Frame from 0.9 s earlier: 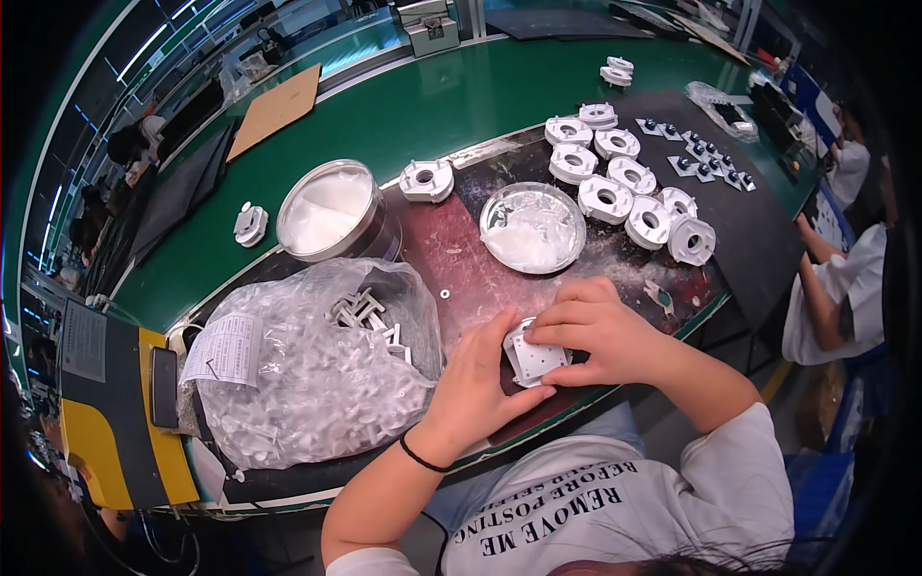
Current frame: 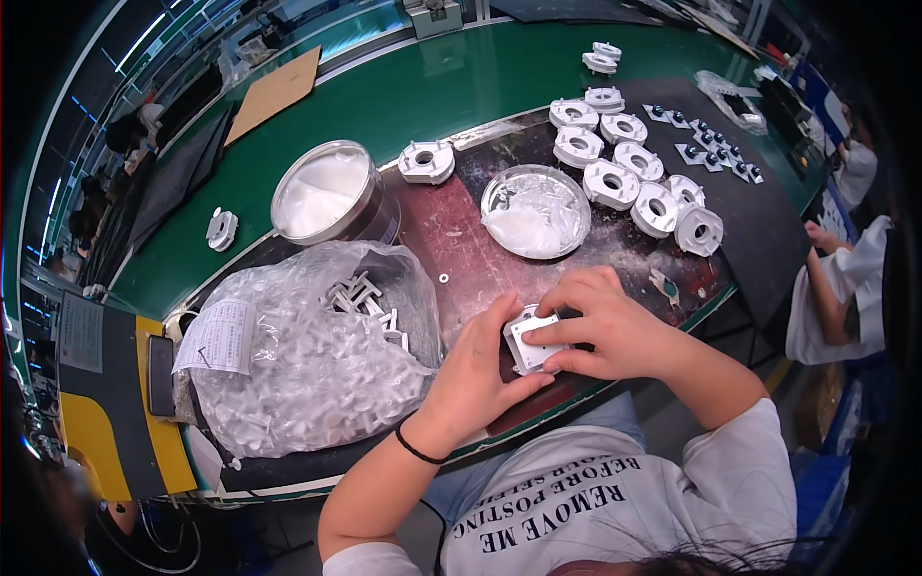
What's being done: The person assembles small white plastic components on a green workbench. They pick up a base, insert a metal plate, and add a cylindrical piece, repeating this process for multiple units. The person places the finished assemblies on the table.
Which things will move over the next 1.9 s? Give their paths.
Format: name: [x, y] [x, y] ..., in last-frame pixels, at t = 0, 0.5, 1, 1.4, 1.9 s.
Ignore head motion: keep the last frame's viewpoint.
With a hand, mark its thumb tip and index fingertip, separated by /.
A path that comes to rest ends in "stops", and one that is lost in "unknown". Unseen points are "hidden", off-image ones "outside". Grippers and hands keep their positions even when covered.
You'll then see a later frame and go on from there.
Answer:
left hand: [543, 379]/[510, 291] [543, 378]/[510, 288] [525, 364]/[493, 286] [403, 323]/[393, 302] [389, 314]/[384, 308]
right hand: [555, 371]/[534, 342] [558, 366]/[536, 341] [566, 348]/[554, 318] [599, 318]/[596, 296] [604, 310]/[601, 297]

